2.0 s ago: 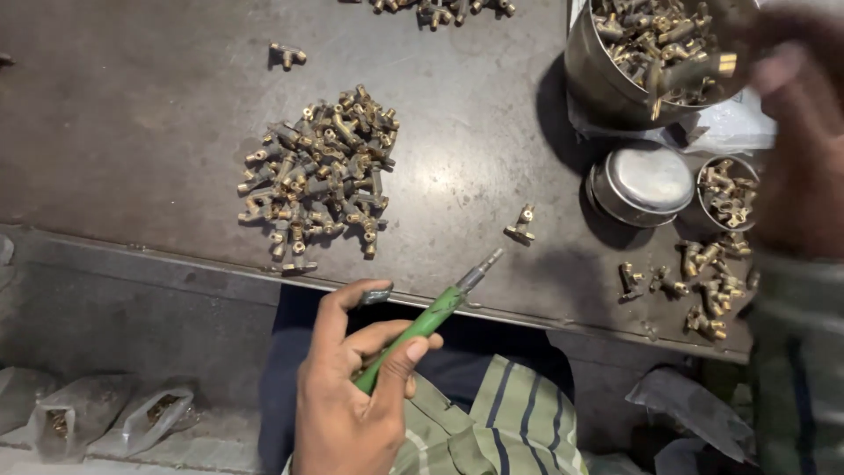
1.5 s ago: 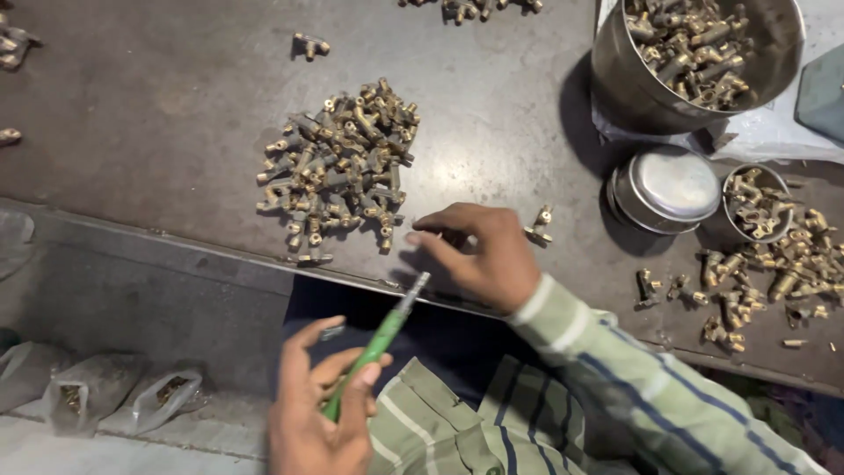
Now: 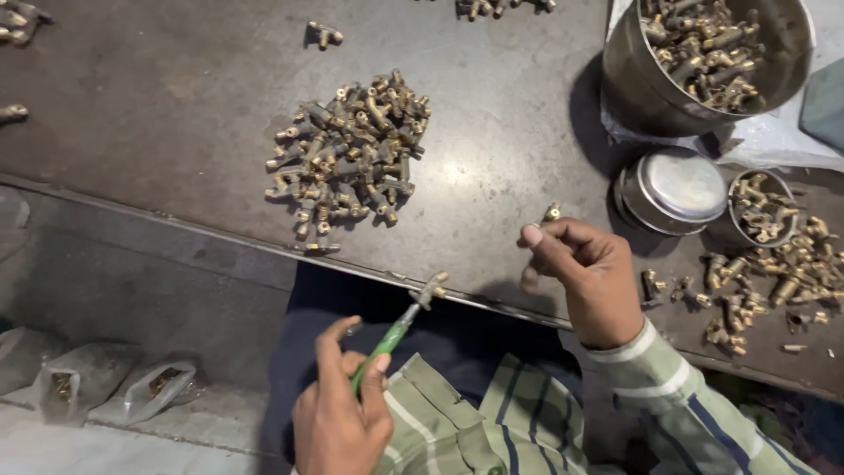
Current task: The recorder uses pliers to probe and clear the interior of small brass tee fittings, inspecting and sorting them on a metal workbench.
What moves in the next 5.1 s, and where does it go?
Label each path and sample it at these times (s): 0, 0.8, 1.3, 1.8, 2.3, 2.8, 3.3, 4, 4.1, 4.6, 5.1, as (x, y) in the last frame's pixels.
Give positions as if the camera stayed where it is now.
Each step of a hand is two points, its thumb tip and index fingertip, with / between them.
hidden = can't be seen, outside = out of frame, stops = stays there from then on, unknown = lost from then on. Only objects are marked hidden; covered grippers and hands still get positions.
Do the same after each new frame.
green-handled tool: (390, 339) (456, 336) (435, 331) (502, 318) (609, 389) (626, 399) (548, 333) (508, 300) (489, 303) (478, 314) (490, 330)
brass tee fitting: (430, 289) (505, 275) (472, 274) hidden hidden hidden hidden (556, 262) (551, 259) (562, 266) (547, 262)
left hand: (381, 358)/(348, 313) (457, 347)/(426, 293) (420, 348)/(400, 298) (511, 343)/(450, 264) (488, 352)/(488, 273) (498, 358)/(526, 289) (538, 360)/(481, 264) (450, 336)/(477, 303) (443, 333)/(455, 292) (440, 327)/(436, 280) (458, 345)/(461, 320)
right hand: (532, 245)/(520, 245) (530, 260)/(518, 245) (483, 269)/(473, 238) (520, 310)/(489, 293) (574, 327)/(539, 292) (586, 334)/(540, 308) (554, 278)/(525, 268) (595, 233)/(554, 232) (584, 247)/(544, 227) (585, 265)/(562, 226) (571, 259)/(554, 247)

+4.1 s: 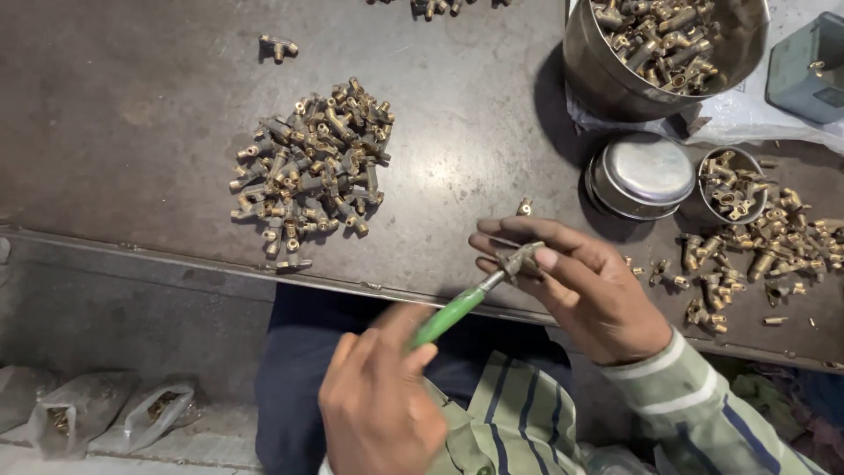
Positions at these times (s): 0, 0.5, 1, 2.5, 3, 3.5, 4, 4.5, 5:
green-handled tool: (451, 314) (443, 325) (463, 337) (462, 338) (453, 334) (436, 344) (419, 318) (410, 318) (299, 299)
brass tee fitting: (520, 260) (532, 265) (520, 261) (590, 208) (552, 272) (530, 273) hidden hidden hidden
left hand: (408, 348)/(414, 307) (407, 342)/(396, 295) (430, 355)/(434, 330) (434, 342)/(434, 304) (442, 348)/(415, 304) (425, 350)/(401, 296) (404, 327)/(375, 279) (385, 338)/(362, 291) (282, 324)/(247, 290)
right hand: (544, 248)/(507, 229) (548, 265)/(523, 227) (540, 257)/(523, 247) (611, 218)/(582, 208) (607, 265)/(591, 279) (551, 269)/(535, 255) (727, 248)/(710, 336) outside/(822, 413) (357, 228)/(359, 206)

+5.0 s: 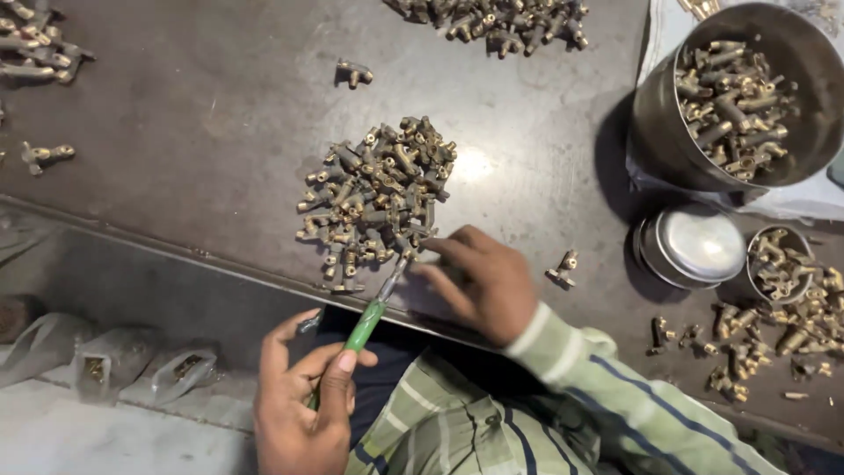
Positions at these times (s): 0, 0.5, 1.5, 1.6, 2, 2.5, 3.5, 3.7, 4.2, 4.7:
green-handled tool: (363, 329) (387, 332) (394, 374) (411, 364) (494, 340) (625, 414) (527, 335) (457, 320) (499, 339) (493, 352)
brass tee fitting: (402, 245) (472, 257) (436, 320) (465, 300) hidden hidden hidden (552, 291) (593, 283) (577, 288)
left hand: (347, 351)/(316, 313) (373, 349)/(342, 301) (384, 388)/(360, 349) (403, 379)/(382, 337) (479, 359)/(445, 291) (501, 381)/(508, 301) (529, 381)/(493, 296) (450, 342)/(426, 300) (478, 352)/(472, 298) (468, 363)/(467, 314)
right hand: (424, 271)/(427, 249) (492, 261)/(481, 245) (523, 273)/(512, 254) (502, 292)/(491, 267) (546, 312)/(515, 296) (583, 355)/(551, 311) (547, 300)/(522, 288) (589, 282)/(551, 263) (631, 290)/(595, 245) (620, 293)/(593, 253)

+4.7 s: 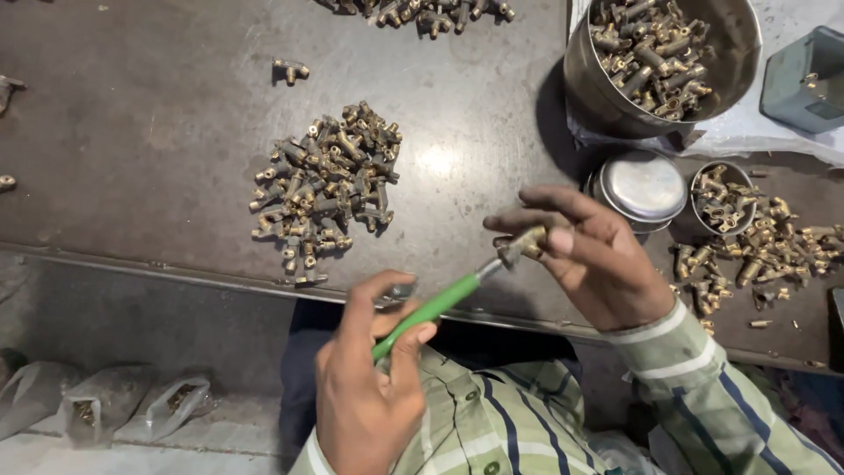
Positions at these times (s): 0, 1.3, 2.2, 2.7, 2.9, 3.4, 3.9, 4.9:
green-handled tool: (433, 310) (450, 303) (449, 285) (424, 313) (448, 307) (455, 321) (435, 323) (378, 313)
brass tee fitting: (522, 245) (536, 248) (517, 236) (513, 245) (512, 239) (594, 161) (509, 250) hidden
left hand: (412, 326)/(401, 276) (441, 312)/(422, 268) (415, 314)/(421, 284) (418, 316)/(387, 273) (426, 323)/(411, 280) (434, 321)/(445, 290) (446, 326)/(415, 266) (378, 342)/(349, 282)
right hand: (551, 238)/(523, 206) (564, 228)/(529, 217) (534, 239)/(517, 206) (528, 244)/(513, 228) (534, 236)/(515, 216) (629, 162)/(601, 161) (531, 242)/(516, 225) (454, 234)/(449, 221)

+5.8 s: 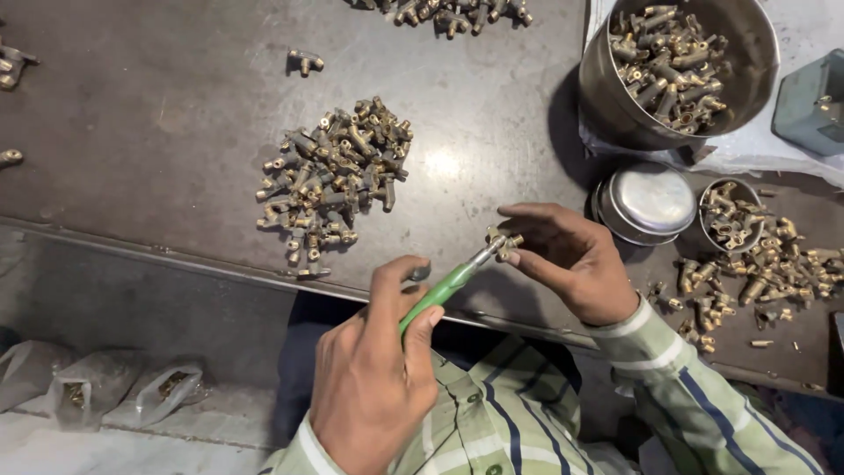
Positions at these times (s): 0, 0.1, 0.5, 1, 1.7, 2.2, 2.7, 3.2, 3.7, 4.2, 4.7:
green-handled tool: (439, 293) (441, 294) (398, 346) (405, 333) (561, 334) (600, 372) (596, 364) (419, 284) (463, 295) (439, 297) (467, 291)
brass tee fitting: (505, 244) (506, 251) (454, 295) (456, 274) hidden hidden hidden (513, 245) (561, 234) (535, 238) (540, 229)
left hand: (426, 313)/(412, 259) (426, 322)/(424, 269) (395, 356)/(376, 308) (403, 338)/(381, 300) (467, 321)/(448, 249) (483, 322)/(499, 238) (478, 319)/(497, 241) (401, 301)/(381, 260) (430, 302)/(421, 257) (420, 310)/(408, 258) (459, 311)/(438, 264)
right hand: (513, 256)/(504, 214) (515, 263)/(504, 230) (476, 301)/(455, 262) (461, 271)/(446, 255) (544, 277)/(518, 253) (555, 316)/(524, 278) (554, 299)/(518, 264) (532, 224)/(501, 212) (568, 228)/(539, 189) (558, 230)/(531, 207) (557, 229)/(542, 214)

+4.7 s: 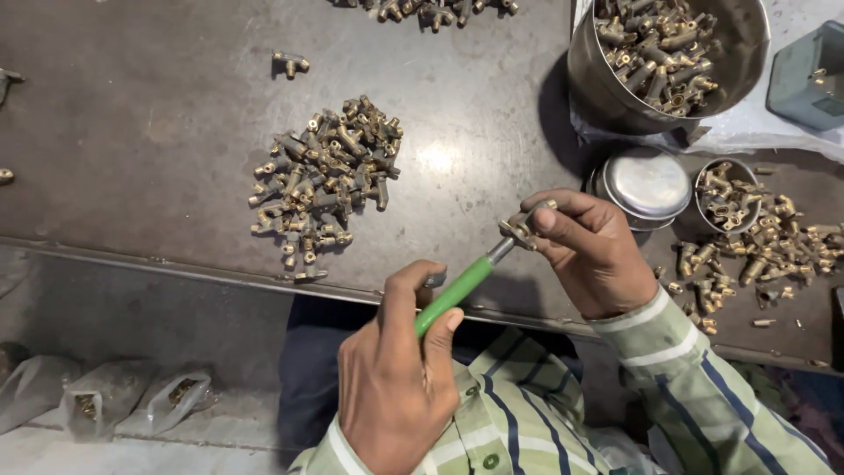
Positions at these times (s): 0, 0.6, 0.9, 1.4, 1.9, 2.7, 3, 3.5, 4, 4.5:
green-handled tool: (458, 290) (458, 302) (449, 306) (465, 316) (451, 308) (423, 291) (379, 300) (365, 298) (415, 292) (393, 339)
brass tee fitting: (527, 224) (567, 193) (540, 244) (586, 194) (551, 252) hidden hidden hidden hidden hidden
brass tee fitting: hidden hidden hidden hidden hidden hidden (379, 168) (442, 201) (466, 225) (425, 270)
left hand: (451, 310)/(427, 264) (449, 313)/(436, 273) (442, 314)/(422, 266) (441, 323)/(446, 285) (444, 324)/(424, 269) (410, 307)/(390, 257) (373, 322)/(347, 273) (362, 320)/(333, 272) (406, 318)/(388, 269) (385, 358)/(362, 305)
right hand: (548, 222)/(533, 208) (590, 189)/(567, 175) (575, 231)/(547, 213) (603, 208)/(581, 188) (596, 230)/(558, 229) (766, 51)/(742, 41) (432, 181)/(430, 171) (465, 211)/(462, 207) (483, 251)/(482, 239) (446, 303)/(452, 290)

